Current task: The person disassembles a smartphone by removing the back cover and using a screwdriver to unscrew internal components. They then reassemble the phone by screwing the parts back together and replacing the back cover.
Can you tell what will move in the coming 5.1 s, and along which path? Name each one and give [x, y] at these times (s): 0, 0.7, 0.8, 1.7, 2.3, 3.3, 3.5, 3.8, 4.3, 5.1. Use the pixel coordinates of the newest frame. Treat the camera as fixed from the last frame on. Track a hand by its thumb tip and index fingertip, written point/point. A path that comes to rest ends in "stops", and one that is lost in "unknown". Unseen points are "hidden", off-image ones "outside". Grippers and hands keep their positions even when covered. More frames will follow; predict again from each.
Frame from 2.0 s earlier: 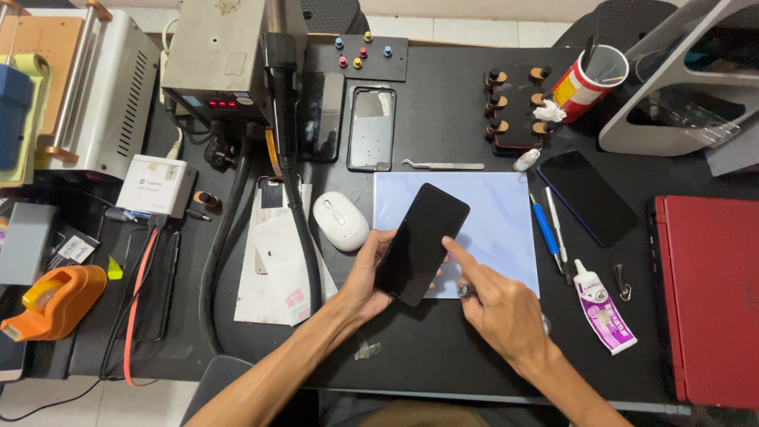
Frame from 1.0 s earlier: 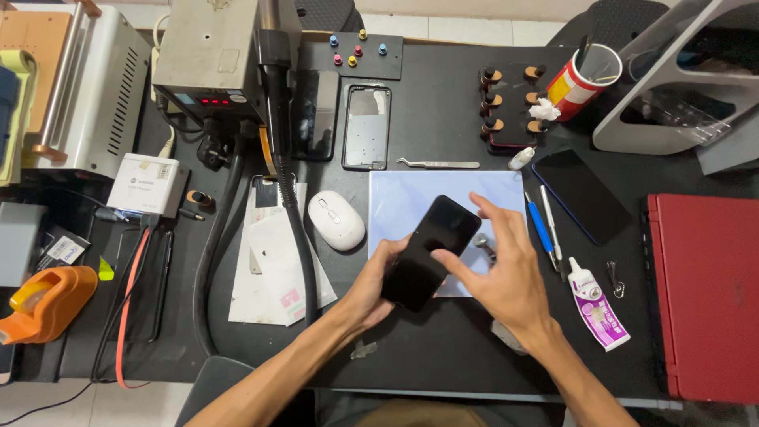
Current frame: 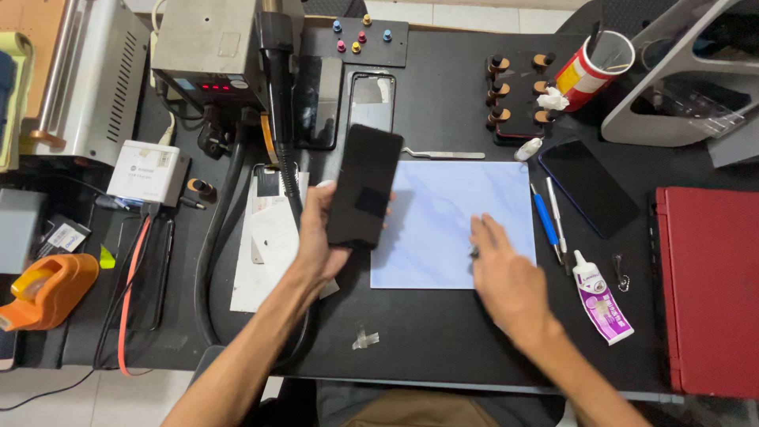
black smartphone with exposed battery: [364, 186] [368, 190] [370, 187] [407, 210] [279, 136] [308, 150] [358, 181] [422, 213] [439, 199] [425, 215]
small black precision screwdriver: [476, 251] [424, 308] [451, 283] [431, 290] [327, 246] [482, 208] [473, 220] [482, 272] [540, 260] [611, 255]
white paper sheet with pink mark: [280, 243] [280, 243] [280, 243] [280, 243] [269, 268] [432, 234] [435, 227] [465, 231] [471, 235] [554, 209]
left hand: [333, 181]/[378, 184] [334, 182]/[377, 182] [335, 184]/[378, 181] [377, 204]/[413, 194] [220, 145]/[288, 135] [253, 159]/[312, 133] [322, 179]/[366, 165] [416, 232]/[431, 203] [438, 228]/[444, 190] [435, 243]/[436, 204]
right hand: [479, 259]/[481, 221] [439, 308]/[410, 272] [458, 288]/[443, 260] [428, 286]/[425, 259] [315, 251]/[326, 240] [468, 222]/[474, 211] [472, 228]/[469, 212] [475, 280]/[459, 246] [507, 260]/[527, 226] [589, 249]/[596, 234]

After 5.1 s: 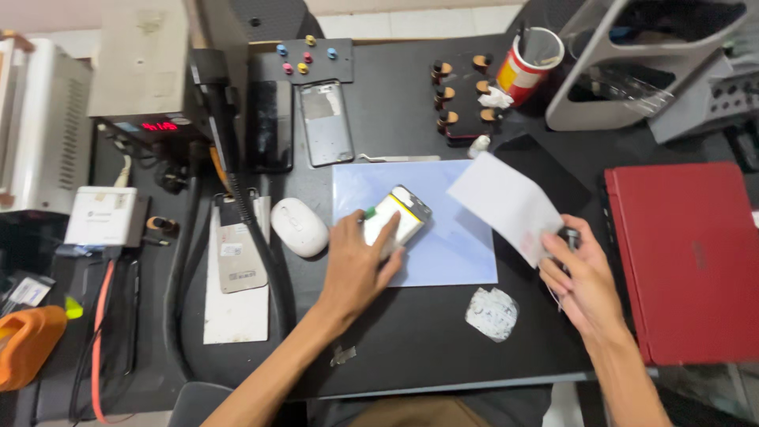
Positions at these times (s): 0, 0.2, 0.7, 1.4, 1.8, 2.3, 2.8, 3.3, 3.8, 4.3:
small black precision screwdriver: [569, 243] [543, 250] [519, 265] [536, 268] [542, 266] [561, 261] [572, 273] [643, 342] [662, 358] [697, 393]
white paper sheet with pink mark: [506, 205] [491, 206] [447, 227] [459, 255] [460, 245] [509, 204] [521, 210] [601, 242] [593, 236] [604, 234]
left hand: [400, 252]/[396, 213] [406, 258]/[405, 222] [410, 259]/[407, 229] [403, 254]/[408, 231] [405, 256]/[407, 223] [447, 291]/[451, 263] [452, 301]/[463, 283] [577, 271]/[580, 260] [646, 340]/[683, 338] [619, 285]/[631, 244]
right hand: [548, 240]/[553, 225] [529, 248]/[528, 231] [495, 263]/[500, 255] [505, 263]/[505, 265] [517, 259]/[513, 260] [551, 243]/[555, 246] [559, 251]/[565, 258] [638, 316]/[629, 291] [663, 362]/[659, 331] [686, 381]/[689, 354]

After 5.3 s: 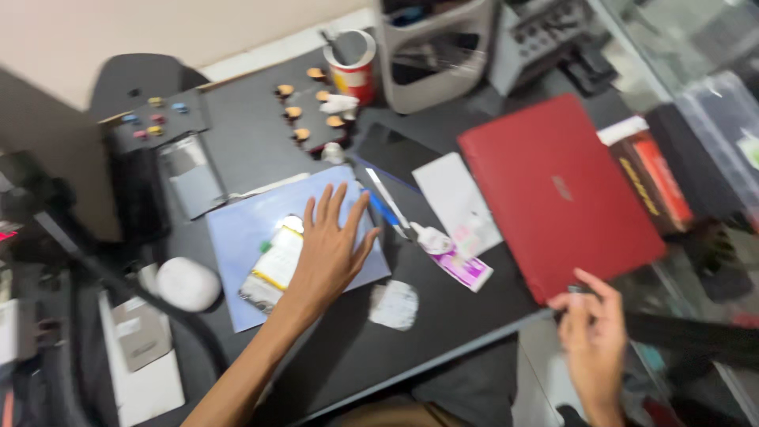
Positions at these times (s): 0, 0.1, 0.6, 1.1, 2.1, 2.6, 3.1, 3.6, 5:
black smartphone with exposed battery: [275, 266] [275, 266] [265, 272] [233, 273] [232, 327] [218, 338] [226, 331] [218, 337] [230, 343]
small black precision screwdriver: [576, 297] [560, 289] [375, 240] [321, 252] [304, 262] [303, 295] [314, 279] [271, 290] [217, 294]
left hand: [374, 233]/[363, 194] [330, 247]/[312, 210] [273, 313]/[219, 270] [233, 304]/[178, 260] [175, 296]/[219, 262] [200, 318]/[218, 267] [200, 317]/[217, 262] [187, 322]/[207, 264] [163, 310]/[225, 273]
right hand: [574, 296]/[575, 274] [562, 280]/[553, 266] [363, 248]/[361, 226] [323, 264]/[319, 242] [310, 264]/[305, 272] [300, 301]/[300, 297] [301, 287]/[314, 300] [267, 310]/[268, 282] [193, 317]/[216, 289]

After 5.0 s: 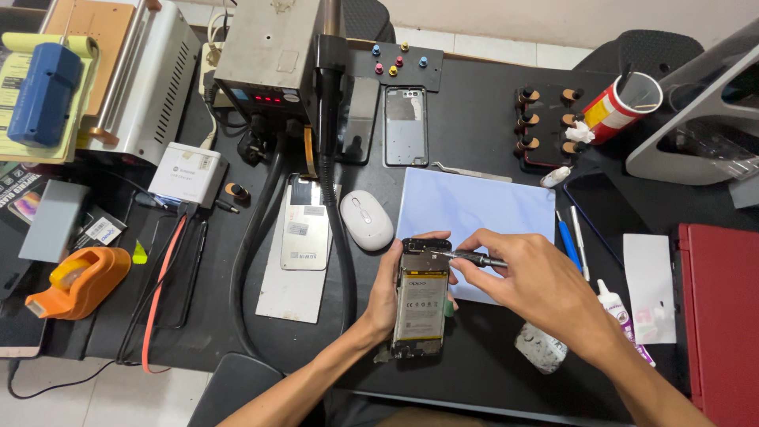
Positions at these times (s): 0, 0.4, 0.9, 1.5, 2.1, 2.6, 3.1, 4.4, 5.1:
black smartphone with exposed battery: [422, 298] [421, 296] [420, 298] [417, 292] [415, 286] [415, 280] [415, 278] [417, 287] [419, 291]
small black precision screwdriver: [474, 257] [467, 254] [466, 256] [443, 245] [447, 243] [452, 225] hidden [485, 242] [476, 244]
left hand: [395, 239]/[449, 235] [394, 238]/[446, 234] [397, 241]/[446, 235] [397, 236]/[437, 234] [394, 233]/[434, 228] [390, 225]/[429, 222] [388, 224]/[433, 217] [400, 231]/[446, 226] [408, 236]/[444, 233]
right hand: [451, 267]/[462, 250] [442, 263]/[455, 243] [445, 261]/[463, 251] [440, 245]/[464, 237] [442, 243]/[463, 239] [437, 231]/[450, 220] [416, 152]/[422, 147] [470, 243]/[478, 238] [457, 257]/[477, 223]

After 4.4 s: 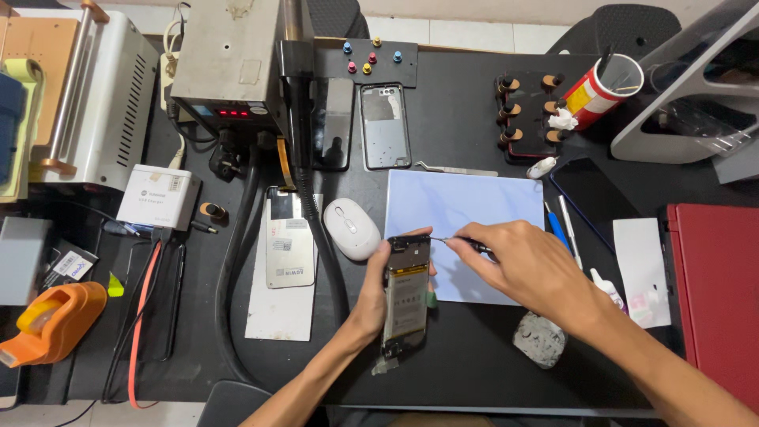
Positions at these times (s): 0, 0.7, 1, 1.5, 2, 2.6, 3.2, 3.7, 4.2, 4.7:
small black precision screwdriver: [472, 246] [462, 249] [465, 251] [468, 249] [444, 210] [419, 170] [446, 250] stops
left hand: [383, 241]/[431, 230] [393, 245]/[430, 237] [395, 246]/[430, 238] [393, 246]/[430, 239] [380, 239]/[420, 234] [371, 236]/[422, 231] [384, 246]/[434, 270] [384, 247]/[433, 279] stops
right hand: [457, 249]/[464, 241] [444, 264]/[462, 225] [455, 265]/[465, 227] [453, 260]/[465, 238] [416, 183]/[427, 185] [414, 172]/[419, 154] [431, 265]/[424, 237] [428, 264]/[426, 240] stops

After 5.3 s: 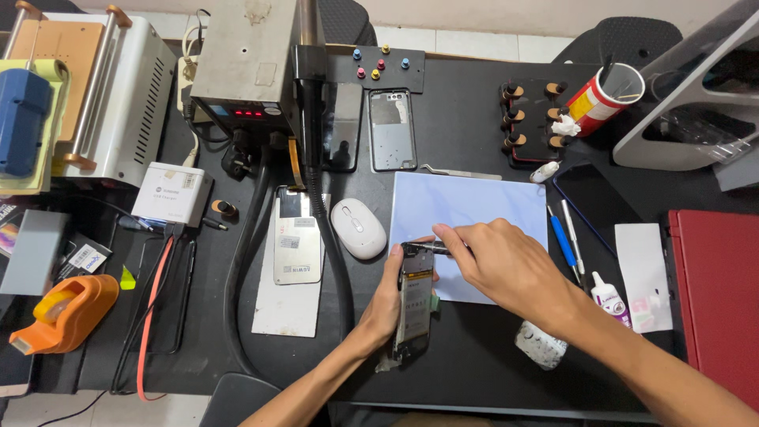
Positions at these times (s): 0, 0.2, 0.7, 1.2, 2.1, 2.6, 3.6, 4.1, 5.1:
small black precision screwdriver: [441, 248] [447, 251] [444, 250] [445, 248] [462, 246] [471, 245] [437, 277] [438, 280] [448, 277]
left hand: [394, 248]/[432, 245] [397, 250]/[435, 246] [398, 247]/[436, 259] [396, 248]/[436, 263] [387, 239]/[434, 240] [380, 239]/[443, 249] [391, 246]/[437, 244] [392, 247]/[440, 245] [397, 252]/[433, 248]
right hand: [439, 238]/[452, 251] [430, 257]/[452, 233] [432, 267]/[443, 227] [431, 258]/[442, 240] [408, 152]/[405, 148] [446, 255]/[442, 236] [431, 294]/[430, 266] [430, 295]/[435, 270] [432, 275]/[449, 264]

